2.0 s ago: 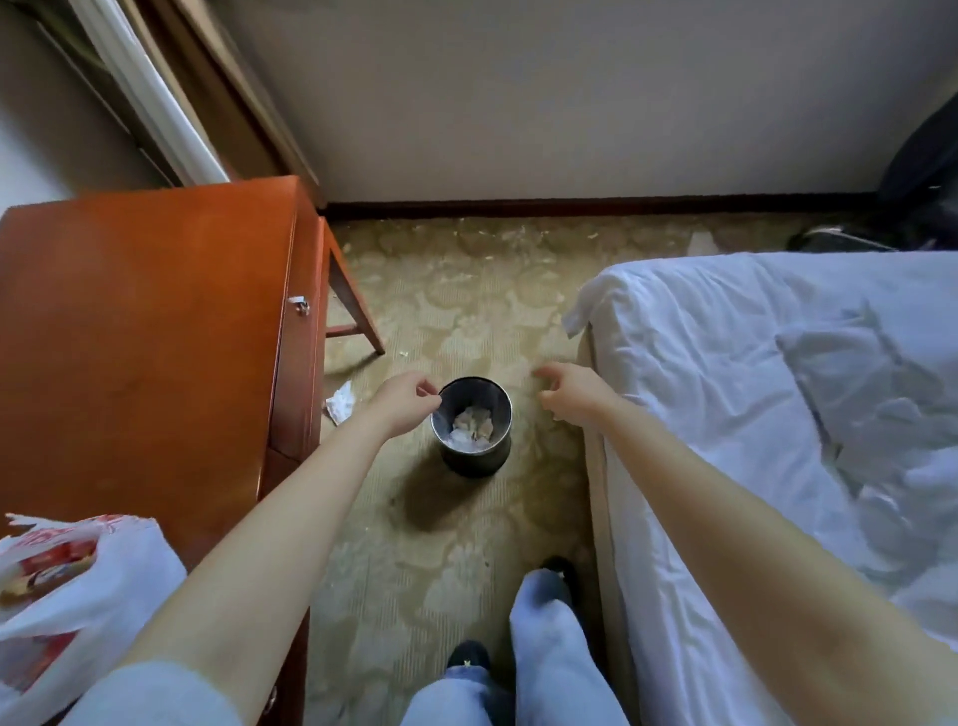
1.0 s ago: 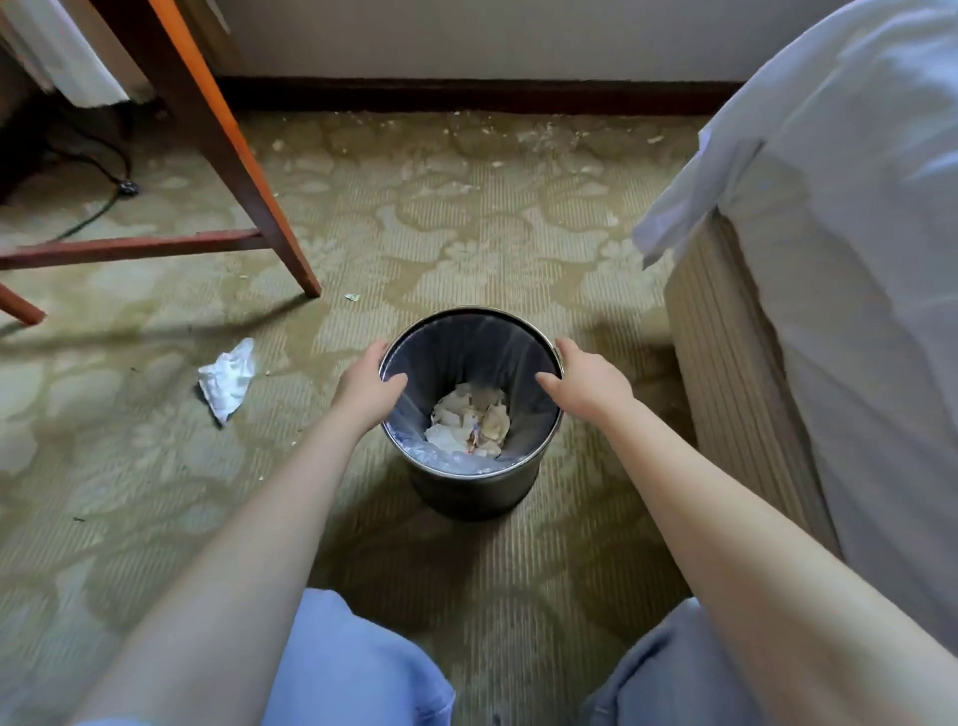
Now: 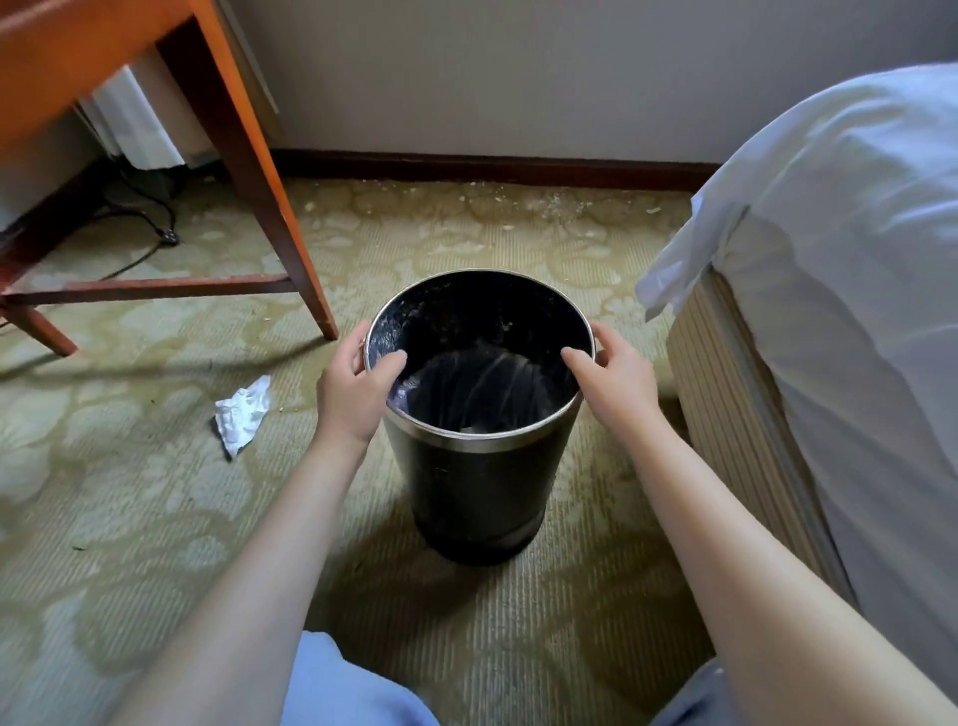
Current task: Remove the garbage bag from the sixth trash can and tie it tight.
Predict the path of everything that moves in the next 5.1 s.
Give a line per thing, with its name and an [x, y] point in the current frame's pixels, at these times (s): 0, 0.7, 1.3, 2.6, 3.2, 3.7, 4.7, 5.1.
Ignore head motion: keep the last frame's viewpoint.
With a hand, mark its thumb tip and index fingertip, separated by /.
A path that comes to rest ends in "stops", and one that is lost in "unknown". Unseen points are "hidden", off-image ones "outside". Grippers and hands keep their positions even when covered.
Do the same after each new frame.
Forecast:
black trash can sleeve with silver rim: [479, 401] [352, 243] [264, 326] [282, 411] stops
clear garbage bag with paper waste: [479, 389] [479, 389] [479, 389] [478, 450] [479, 460] [472, 457] [475, 439] [473, 444]
left hand: [403, 354]/[374, 322] [238, 207]/[191, 145] [178, 326]/[140, 274] [439, 402]/[398, 365] [461, 379]/[433, 396] [404, 403]/[391, 407] [411, 350]/[402, 360] [400, 405]/[403, 416]
right hand: [566, 346]/[557, 329] [486, 185]/[452, 155] [369, 304]/[362, 278] [508, 377]/[543, 345] [513, 423]/[530, 413] [473, 392]/[483, 388] [504, 365]/[523, 336] [523, 354]/[528, 362]

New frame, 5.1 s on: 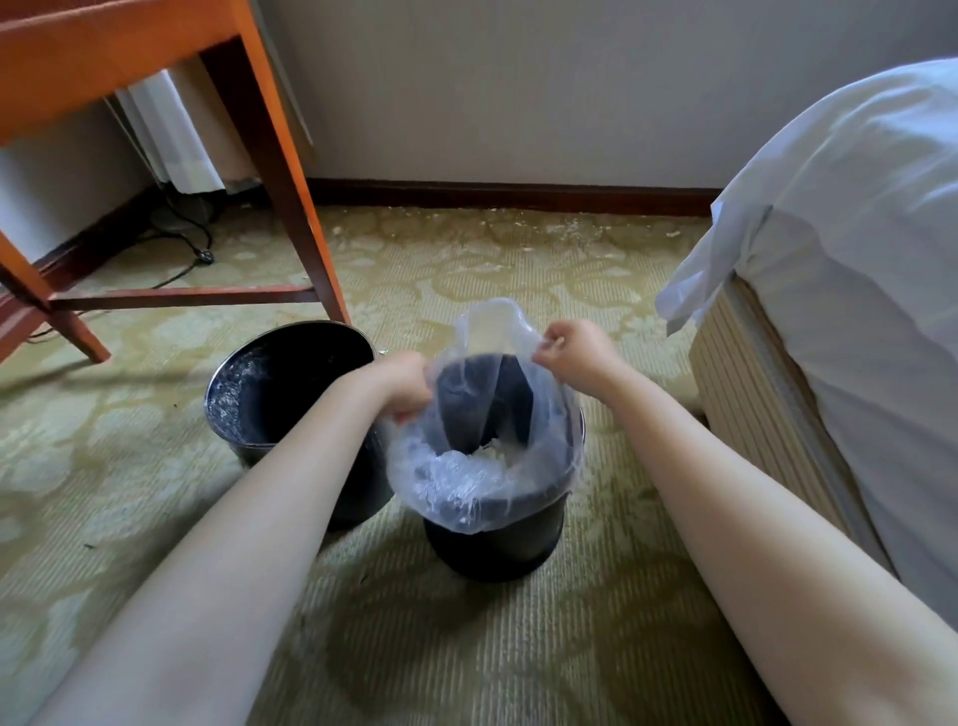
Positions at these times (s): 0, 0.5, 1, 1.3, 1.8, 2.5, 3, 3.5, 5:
clear garbage bag with paper waste: [485, 427] [489, 438] [488, 405] [487, 408] [494, 407] [486, 401] [488, 403] [478, 400] [496, 410]
left hand: [413, 399]/[416, 411] [439, 466]/[427, 432] [403, 341]/[420, 345] [466, 351]/[462, 295] [474, 336]/[464, 363] [455, 330]/[429, 281] [454, 345]/[440, 359] [441, 339]/[425, 333] [516, 378]/[512, 340]
right hand: [539, 349]/[543, 357] [547, 442]/[550, 415] [477, 465]/[491, 429] [498, 374]/[517, 388] [532, 354]/[537, 360] [567, 340]/[558, 342] [592, 369]/[607, 377] [462, 367]/[492, 295] [456, 319]/[477, 323]

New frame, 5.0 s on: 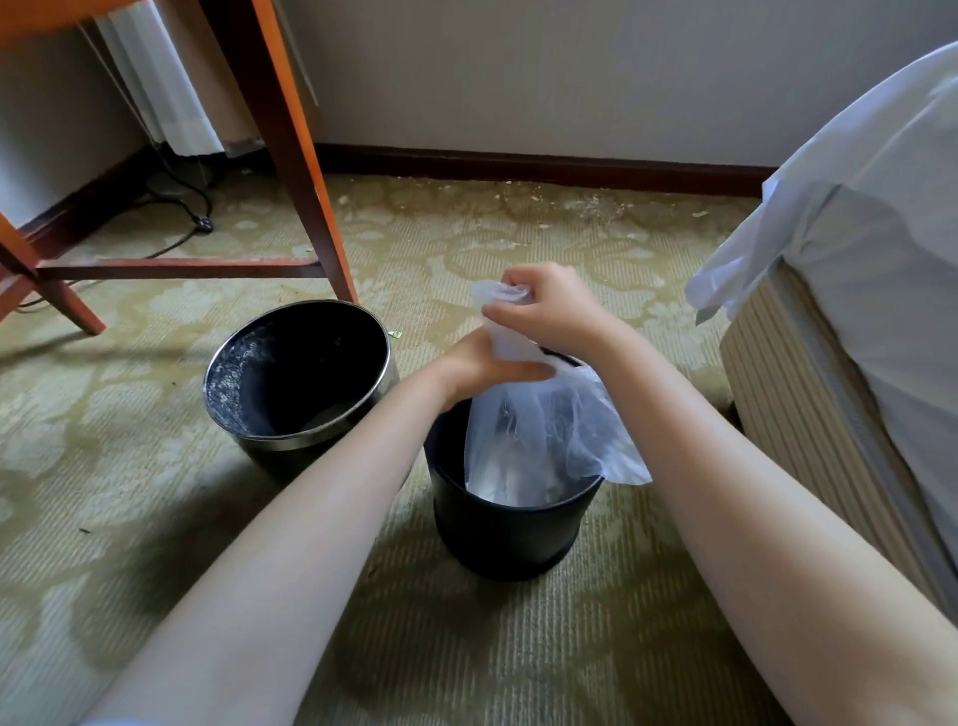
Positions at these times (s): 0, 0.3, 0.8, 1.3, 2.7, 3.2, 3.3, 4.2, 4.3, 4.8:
clear garbage bag with paper waste: [536, 416] [540, 411] [507, 412] [497, 412] [528, 428] [532, 423] [532, 419] [502, 423] stops
left hand: [549, 373]/[543, 331] [507, 315]/[504, 329] [504, 302]/[512, 317] [449, 346]/[449, 355] [510, 365]/[511, 350] [569, 357]/[564, 375] [562, 354]/[563, 370] [499, 341]/[502, 334] [499, 345]/[500, 334] [524, 363]/[507, 344]
right hand: [485, 306]/[509, 312] [508, 319]/[516, 277] [535, 397]/[535, 409] [548, 337]/[550, 336] [568, 329]/[568, 344] [523, 290]/[525, 293] [561, 292]/[537, 288] [531, 362]/[544, 374] [524, 377]/[533, 392] [531, 345]/[533, 355]

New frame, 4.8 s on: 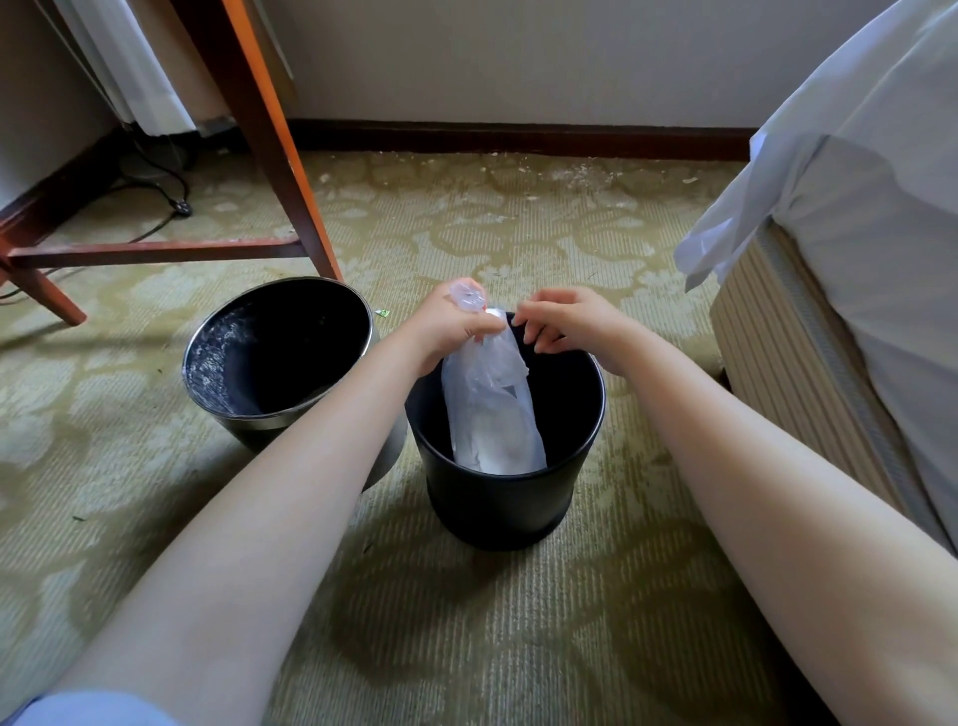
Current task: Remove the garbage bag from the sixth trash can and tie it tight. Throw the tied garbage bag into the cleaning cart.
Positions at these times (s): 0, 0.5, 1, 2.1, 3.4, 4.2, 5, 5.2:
clear garbage bag with paper waste: [489, 392] [493, 394] [489, 392] [485, 402] [185, 350] [199, 596] [149, 521] [149, 521]
left hand: [506, 331]/[487, 312] [474, 331]/[488, 316] [499, 312]/[503, 297] [414, 350]/[420, 354] [230, 254]/[200, 249] [189, 532]/[194, 513] [263, 268]/[267, 275] outside/[209, 46]
right hand: [513, 313]/[516, 323] [518, 353]/[524, 349] [525, 336]/[524, 339] [559, 333]/[558, 345] [261, 225]/[253, 225] [239, 513]/[242, 501] [325, 241]/[332, 242] outside

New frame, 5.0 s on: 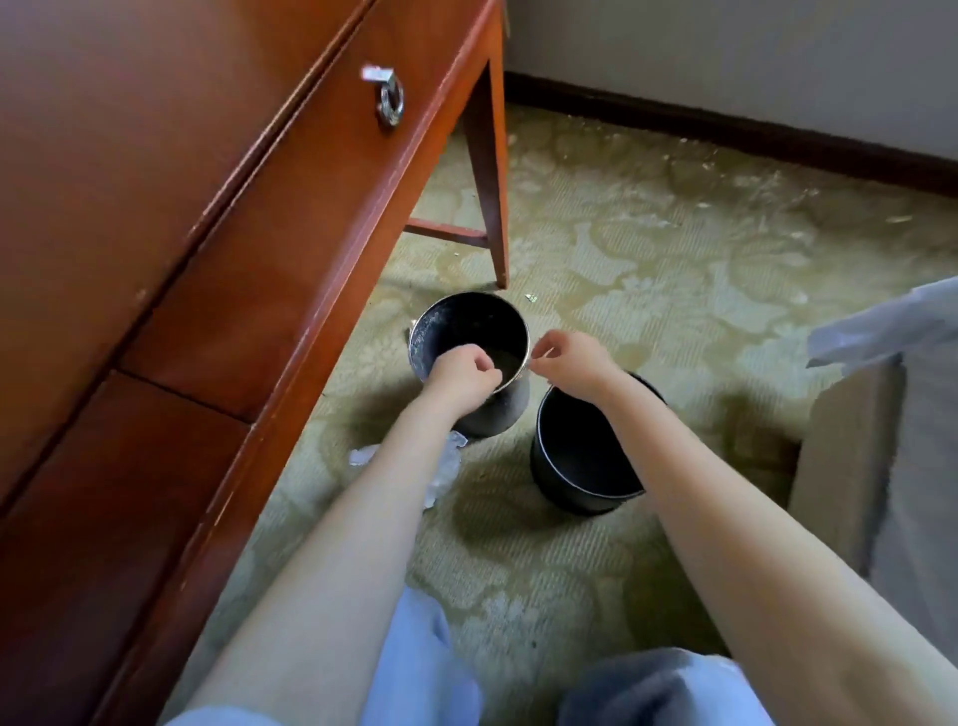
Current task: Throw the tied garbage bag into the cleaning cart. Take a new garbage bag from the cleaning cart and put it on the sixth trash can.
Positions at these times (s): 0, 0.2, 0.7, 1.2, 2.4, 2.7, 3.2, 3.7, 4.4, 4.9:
left hand: [494, 369]/[494, 370] [522, 338]/[520, 344] [203, 462]/[254, 459] unknown
right hand: [529, 360]/[532, 361] [579, 317]/[582, 318] unknown

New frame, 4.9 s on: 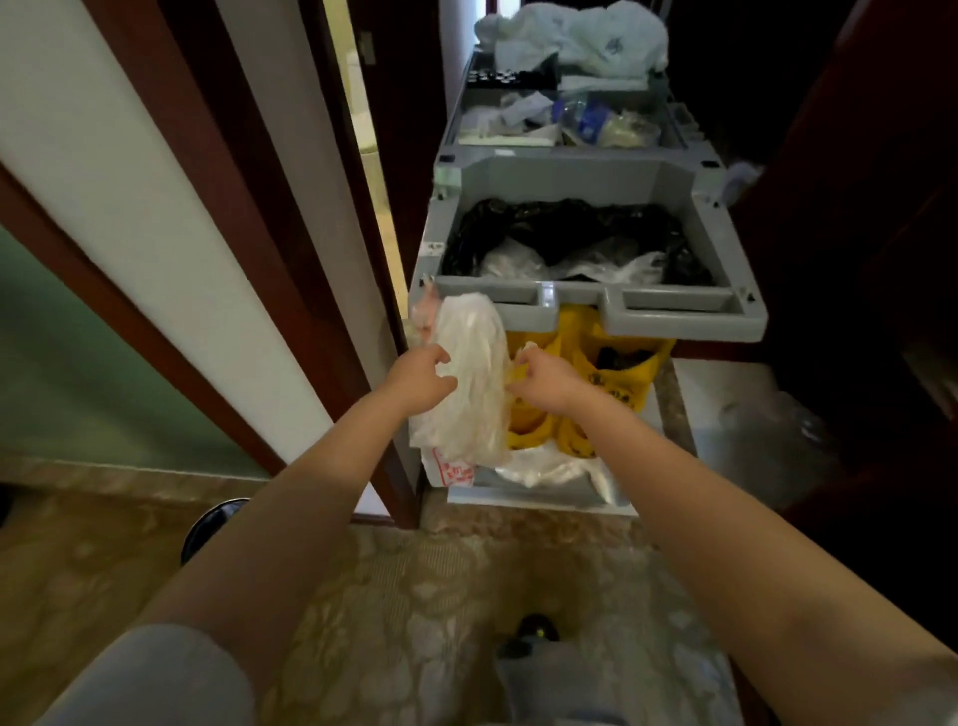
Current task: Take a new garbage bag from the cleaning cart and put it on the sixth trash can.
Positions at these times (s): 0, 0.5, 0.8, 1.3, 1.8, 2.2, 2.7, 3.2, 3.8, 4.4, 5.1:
empty translucent garbage bag: hidden [476, 374] [535, 376] [517, 383] [582, 436] [648, 637] outside hidden hidden hidden hidden
left hand: [456, 374]/[445, 352] [455, 328]/[457, 297] [466, 310]/[459, 297] [465, 315]/[465, 301] [579, 373]/[566, 374] [755, 602]/[755, 538] unknown
right hand: [503, 383]/[512, 367] [480, 321]/[490, 328] [554, 319]/[559, 324] [514, 316]/[516, 314] [593, 416]/[603, 428] [707, 619]/[715, 631] unknown

